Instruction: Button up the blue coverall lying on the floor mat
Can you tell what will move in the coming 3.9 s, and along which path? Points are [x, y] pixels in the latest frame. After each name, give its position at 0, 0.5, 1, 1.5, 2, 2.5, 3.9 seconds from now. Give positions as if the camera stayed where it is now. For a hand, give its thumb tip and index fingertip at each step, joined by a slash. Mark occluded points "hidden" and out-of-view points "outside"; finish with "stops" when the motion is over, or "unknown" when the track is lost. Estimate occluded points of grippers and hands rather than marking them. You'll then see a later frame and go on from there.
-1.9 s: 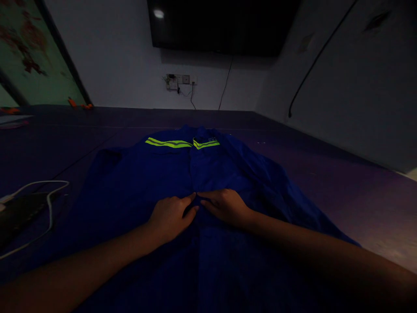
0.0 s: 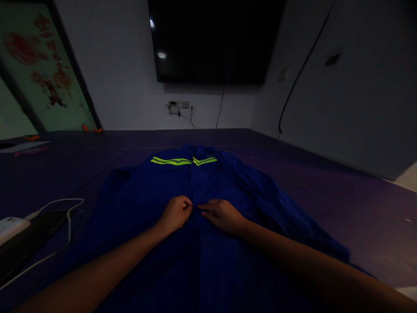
left hand: [192, 206]/[193, 209] [190, 204]/[192, 206] [203, 226]/[194, 240] [201, 257]/[198, 249] [201, 256]/[199, 252] [198, 253]/[197, 249] [198, 251]/[199, 247]
right hand: [203, 214]/[196, 207] [206, 214]/[199, 209] [207, 256]/[222, 248] [210, 253]/[197, 231] [216, 251]/[200, 251] [212, 250]/[206, 250] [206, 257]/[205, 246]

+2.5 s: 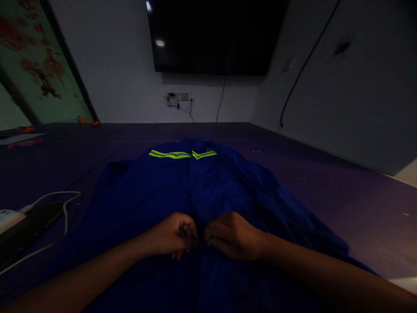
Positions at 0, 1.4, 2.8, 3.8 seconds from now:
right hand: [210, 244]/[204, 244] [204, 251]/[203, 240] [205, 251]/[204, 252] [199, 246]/[197, 246]

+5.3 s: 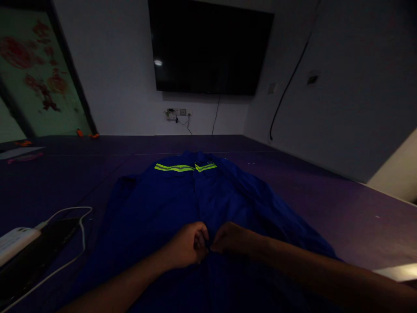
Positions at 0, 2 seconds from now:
blue coverall with reflective stripes: [203, 235] [195, 196]
left hand: [206, 254]/[208, 243] [165, 161]/[162, 161]
right hand: [213, 250]/[220, 255] [219, 157]/[221, 156]

